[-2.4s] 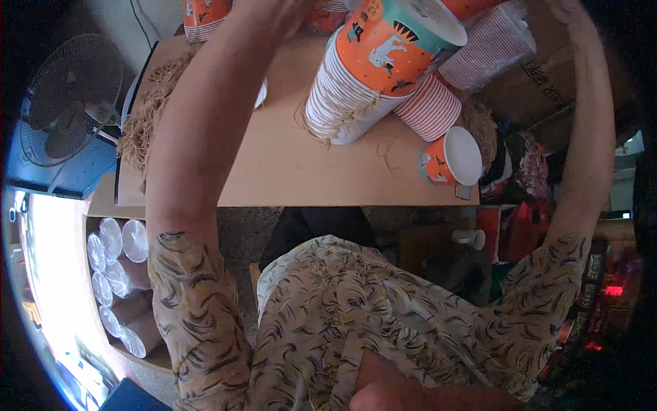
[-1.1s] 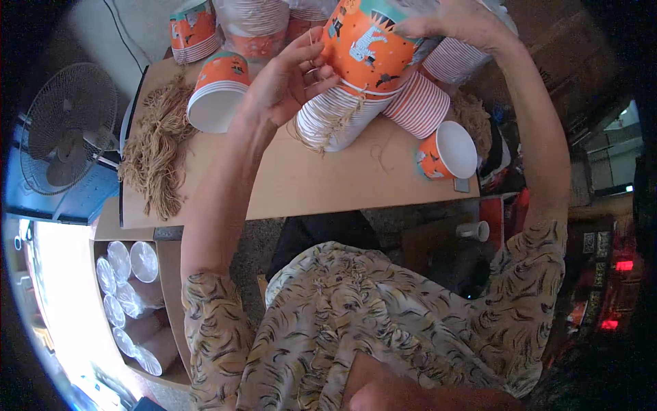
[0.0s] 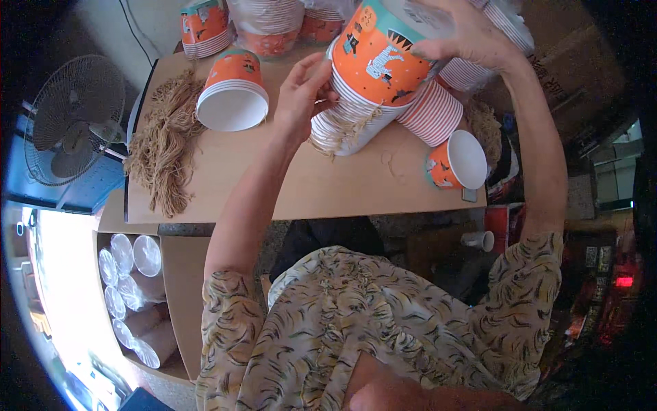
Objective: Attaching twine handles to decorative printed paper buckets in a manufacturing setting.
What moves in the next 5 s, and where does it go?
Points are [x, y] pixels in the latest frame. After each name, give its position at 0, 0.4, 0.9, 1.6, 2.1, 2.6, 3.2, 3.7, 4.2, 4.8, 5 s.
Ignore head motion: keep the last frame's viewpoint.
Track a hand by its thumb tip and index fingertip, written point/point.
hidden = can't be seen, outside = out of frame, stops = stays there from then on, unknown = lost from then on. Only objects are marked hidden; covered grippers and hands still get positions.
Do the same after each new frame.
orange printed paper bucket: [232, 107] [232, 107] [232, 107] [243, 116] [236, 164] [263, 152] [279, 184] [217, 83] [296, 31] [416, 39] [488, 51]
left hand: [325, 65]/[326, 60] [298, 81]/[293, 72] [208, 116]/[200, 123] [221, 126]/[214, 127] [207, 172]/[202, 153] [228, 152]/[231, 128] [276, 216]/[274, 192] [183, 188]/[160, 180] [171, 61]/[259, 43] outside outside
right hand: [416, 56]/outside [409, 46]/outside [269, 112]/[274, 102] [276, 119]/[281, 111] [277, 122]/[279, 107] [279, 91]/[287, 85] [281, 122]/[277, 133] outside unknown

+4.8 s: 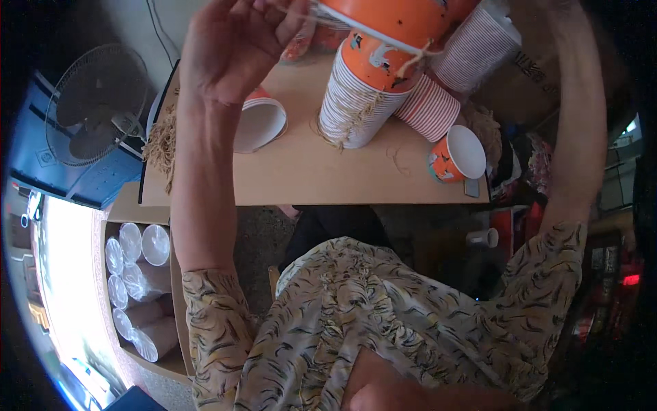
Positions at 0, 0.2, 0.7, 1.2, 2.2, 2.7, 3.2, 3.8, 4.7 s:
orange printed paper bucket: [395, 18] [442, 21] [426, 27] [398, 38] [390, 48] [394, 45] [390, 41] [396, 43] [396, 43]
left hand: outside outside outside/[391, 3] [358, 34]/[371, 38] [355, 66]/[365, 70] [336, 70]/[340, 76] [328, 30]/[333, 25] [233, 143]/[223, 147] [243, 134]/[233, 135]

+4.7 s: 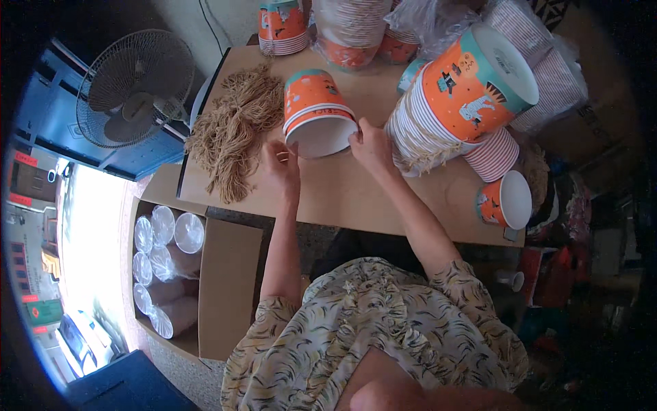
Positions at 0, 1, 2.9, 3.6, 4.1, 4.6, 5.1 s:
orange printed paper bucket: [320, 130] [336, 167] [551, 75] [536, 82] [493, 80] [479, 91] [477, 89]
left hand: [295, 144]/[284, 143] [292, 188]/[299, 157] [433, 28]/[425, 17] [452, 49]/[450, 38] [429, 68]/[434, 55] [427, 124]/[440, 112] [433, 146]/[439, 137]
right hand: [351, 134]/[358, 131] [377, 136]/[375, 122] unknown

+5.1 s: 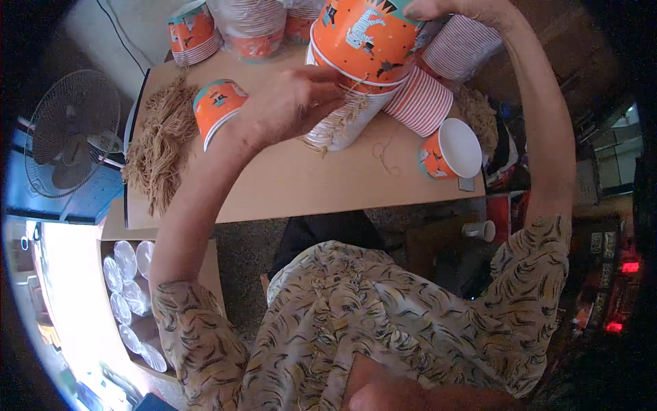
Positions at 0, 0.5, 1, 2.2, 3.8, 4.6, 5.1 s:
orange printed paper bucket: [236, 135] [236, 135] [236, 135] [236, 135] [236, 135] [235, 126] [238, 151]
left hand: [336, 109]/[342, 98] [341, 100]/[354, 91] [347, 105]/[354, 93] [325, 105]/[339, 95] [213, 119]/[211, 100] [214, 149]/[210, 154] [209, 162]/[204, 146]
right hand: [408, 19]/outside [404, 26]/outside [402, 32]/outside [410, 41]/outside [432, 60]/outside [264, 108]/[270, 104] [277, 142]/[278, 128]

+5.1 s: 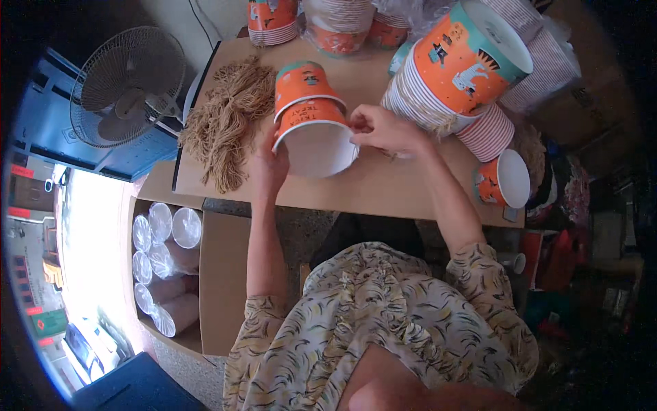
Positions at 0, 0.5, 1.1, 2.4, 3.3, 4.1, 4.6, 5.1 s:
orange printed paper bucket: [315, 139] [339, 150] [367, 31] [499, 15] [530, 46] [483, 52] [465, 57] [463, 61]
left hand: [280, 143]/[278, 127] [290, 162]/[307, 126] [302, 99]/[238, 44] outside/[378, 3] outside [443, 41]/[445, 42] [432, 62]/[422, 43] [428, 72]/[409, 46]
right hand: [354, 139]/[355, 125] [320, 95]/[345, 91] outside unknown

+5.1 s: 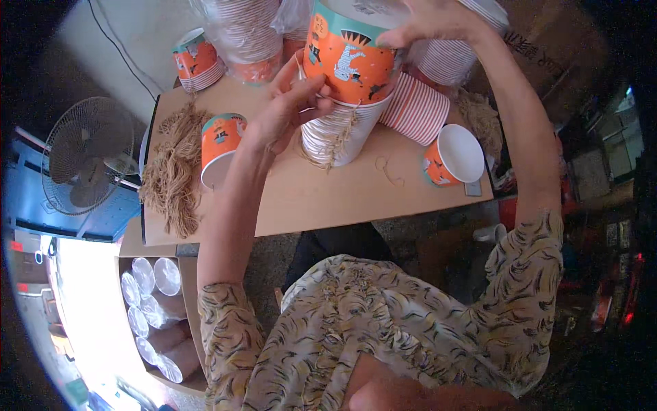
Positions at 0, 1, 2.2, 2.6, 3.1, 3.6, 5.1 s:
orange printed paper bucket: [354, 53] [330, 44] [273, 85] stops
orange printed paper bucket: [223, 142] [223, 142] [233, 139] [195, 94] [282, 31] [276, 61] outside
left hand: [320, 79]/[307, 57] [296, 52]/[302, 45] [203, 168]/[197, 142] [166, 149]/[169, 114] [154, 153]/[138, 127] [189, 129]/[194, 125] [218, 40]/[205, 28]
right hand: [408, 73]/outside [389, 50]/outside [254, 138]/[255, 92] [183, 34]/[204, 42] outside outside unknown

